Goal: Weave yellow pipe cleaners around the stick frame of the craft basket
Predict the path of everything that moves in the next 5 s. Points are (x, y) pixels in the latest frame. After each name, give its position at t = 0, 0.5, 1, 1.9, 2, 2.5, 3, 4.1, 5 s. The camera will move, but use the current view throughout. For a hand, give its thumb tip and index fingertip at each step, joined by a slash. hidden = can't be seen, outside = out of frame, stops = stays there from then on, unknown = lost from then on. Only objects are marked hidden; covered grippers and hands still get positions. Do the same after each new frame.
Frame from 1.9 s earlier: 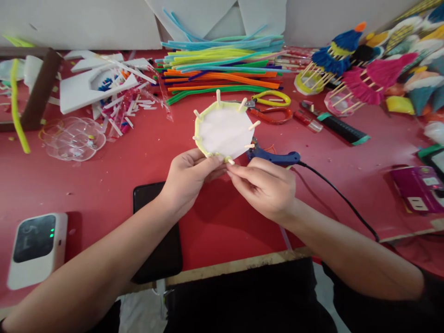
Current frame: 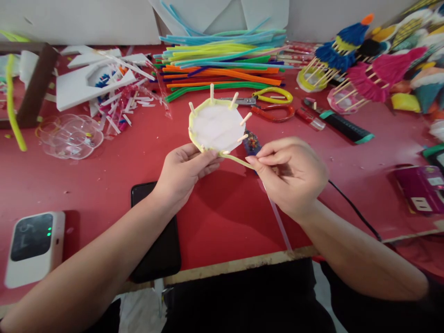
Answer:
white basket base with upright sticks: (217, 125) (218, 124) (218, 125) (222, 128) (225, 127) (231, 127) (224, 118) (207, 106) (206, 103)
yellow pipe cleaner: (248, 165) (241, 166) (242, 165) (236, 159) (235, 159) (262, 171) (239, 160) (306, 196) (271, 206)
blue hot glue gun: (253, 146) (253, 146) (253, 146) (253, 146) (253, 146) (253, 146) (253, 146) (310, 138) (267, 174)
left hand: (222, 149)/(218, 152) (225, 152)/(219, 150) (229, 154)/(220, 149) (227, 154)/(224, 149) (228, 154)/(224, 149) (230, 156)/(227, 153) (229, 151)/(221, 147) (217, 143)/(205, 146) (216, 140)/(206, 146)
right hand: (252, 158)/(261, 169) (244, 164)/(250, 177) (247, 162)/(253, 171) (244, 163)/(234, 162) (243, 164)/(234, 164) (243, 163)/(247, 170) (242, 166)/(245, 172) (284, 153)/(283, 152) (263, 174)/(261, 172)

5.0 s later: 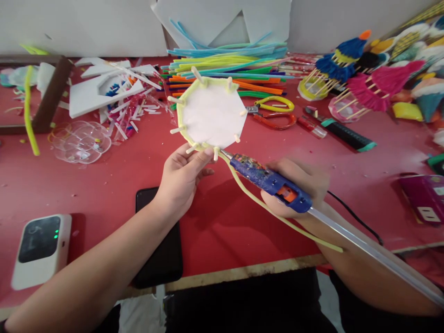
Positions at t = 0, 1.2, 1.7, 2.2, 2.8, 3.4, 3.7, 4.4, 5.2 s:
white basket base with upright sticks: (212, 113) (213, 114) (213, 115) (213, 115) (212, 114) (204, 115) (201, 115) (181, 111) (227, 127)
yellow pipe cleaner: (274, 214) (275, 212) (275, 213) (277, 212) (279, 211) (284, 201) (252, 196) (266, 237) (318, 176)
blue hot glue gun: (271, 181) hidden hidden (288, 176) (292, 173) (271, 153) (261, 159) (260, 155) (260, 155)
left hand: (220, 147)/(211, 153) (221, 148)/(212, 154) (220, 149)/(212, 153) (219, 148)/(213, 153) (221, 149)/(210, 157) (213, 148)/(203, 151) (210, 148)/(200, 149) (188, 138)/(186, 142) (226, 156)/(221, 157)

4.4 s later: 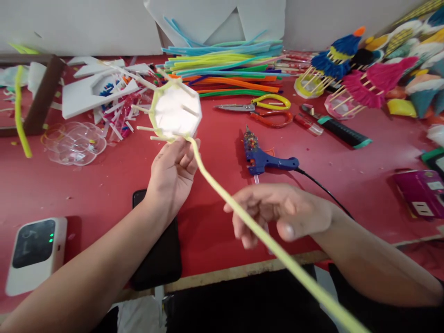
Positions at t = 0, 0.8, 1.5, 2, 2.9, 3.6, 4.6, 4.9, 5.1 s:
white basket base with upright sticks: (176, 111) (223, 127) (217, 129) (207, 125) (231, 138) (235, 136) (241, 134) (240, 132) (236, 132)
yellow pipe cleaner: (264, 236) (314, 173) (312, 126) (250, 175) (258, 165) (275, 182) (280, 173) (279, 166) (278, 164)
left hand: (184, 138)/(182, 142) (223, 155)/(218, 157) (218, 152)/(214, 154) (213, 150)/(208, 151) (230, 162)/(224, 163) (236, 165)/(231, 158) (238, 172)/(234, 159) (237, 167)/(232, 159) (234, 166)/(230, 157)
right hand: (280, 234)/(231, 208) (262, 172)/(268, 172) (256, 168)/(263, 166) (244, 203)/(240, 206) (261, 169)/(260, 171) (244, 175)/(276, 195) (245, 171)/(282, 191) (251, 166)/(278, 184) (255, 164)/(269, 179)

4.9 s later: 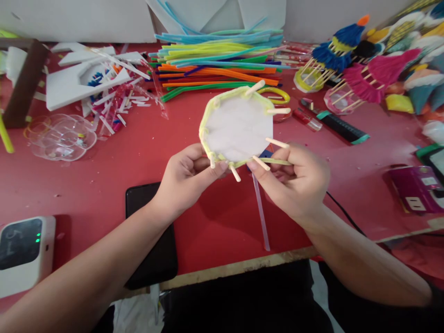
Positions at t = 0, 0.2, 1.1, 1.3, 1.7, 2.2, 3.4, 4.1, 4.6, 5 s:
white basket base with upright sticks: (237, 126) (234, 125) (236, 127) (238, 125) (229, 122) (212, 120) (217, 140) (216, 145) stops
yellow pipe cleaner: (277, 162) (276, 159) (246, 163) (244, 163) (248, 161) (256, 171) (249, 165) (265, 172) stops
left hand: (234, 163)/(229, 154) (231, 161)/(227, 152) (239, 169)/(228, 151) (241, 168)/(228, 149) (233, 161)/(218, 149) (220, 155)/(207, 141) (214, 143)/(206, 136) (215, 153)/(209, 145) (203, 150)/(206, 152) (214, 155)/(220, 157)
right hand: (249, 162)/(277, 180) (253, 160)/(267, 175) (251, 161)/(260, 170) (250, 161)/(257, 175) (241, 164)/(240, 163) (280, 138)/(282, 156) (244, 165)/(236, 166) (262, 159)/(258, 160) (263, 148)/(263, 152) (274, 140)/(271, 146)

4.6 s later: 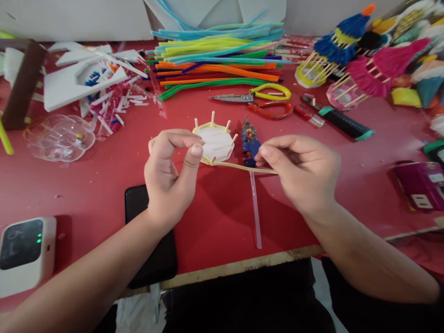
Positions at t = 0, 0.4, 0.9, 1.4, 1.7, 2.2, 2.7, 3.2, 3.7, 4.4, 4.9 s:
white basket base with upright sticks: (214, 143) (214, 143) (214, 143) (214, 143) (214, 143) (214, 143) (214, 143) (220, 144) (216, 145) (230, 139) (234, 126)
yellow pipe cleaner: (258, 170) (258, 170) (258, 170) (258, 170) (258, 170) (258, 170) (258, 170) (282, 170) (265, 170) (277, 162) (277, 161)
blue hot glue gun: (251, 149) (251, 149) (251, 149) (251, 149) (251, 149) (251, 149) (259, 151) (291, 149) (296, 147) stops
left hand: (200, 149)/(204, 151) (211, 154)/(218, 156) (242, 188)/(219, 185) (248, 198)/(220, 191) (218, 160)/(205, 149) (219, 172)/(190, 131) (207, 164)/(187, 135) (202, 159)/(192, 137) (202, 154)/(190, 132) (214, 147)/(200, 128) (221, 147)/(203, 124)
right hand: (262, 146)/(262, 151) (273, 138)/(271, 144) (250, 187)/(248, 182) (240, 200)/(243, 205) (350, 132)/(313, 167) (253, 101)/(248, 87) (274, 160)/(267, 146) (316, 151)/(300, 144) (252, 173)/(254, 161) (255, 158)/(257, 165) (253, 159)/(256, 163)

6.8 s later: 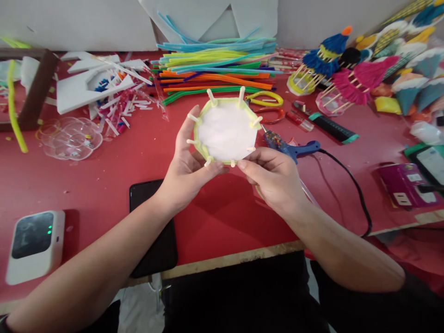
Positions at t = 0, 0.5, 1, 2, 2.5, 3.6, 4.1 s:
white basket base with upright sticks: (225, 130) (225, 131) (223, 130) (218, 131) (219, 131) (203, 121) (225, 130)
yellow pipe cleaner: (236, 163) (235, 163) (234, 162) (249, 168) (251, 166) (252, 163) (248, 176)
left hand: (232, 167)/(202, 107) (229, 172)/(196, 101) (233, 171)/(198, 103) (228, 169)/(192, 108) (231, 172)/(194, 107) (219, 156)/(176, 100) (219, 165)/(204, 119)
right hand: (234, 163)/(239, 167) (234, 164)/(238, 168) (232, 164)/(236, 170) (231, 165)/(240, 173) (231, 165)/(239, 170) (241, 163)/(238, 165) (236, 173)/(233, 176)

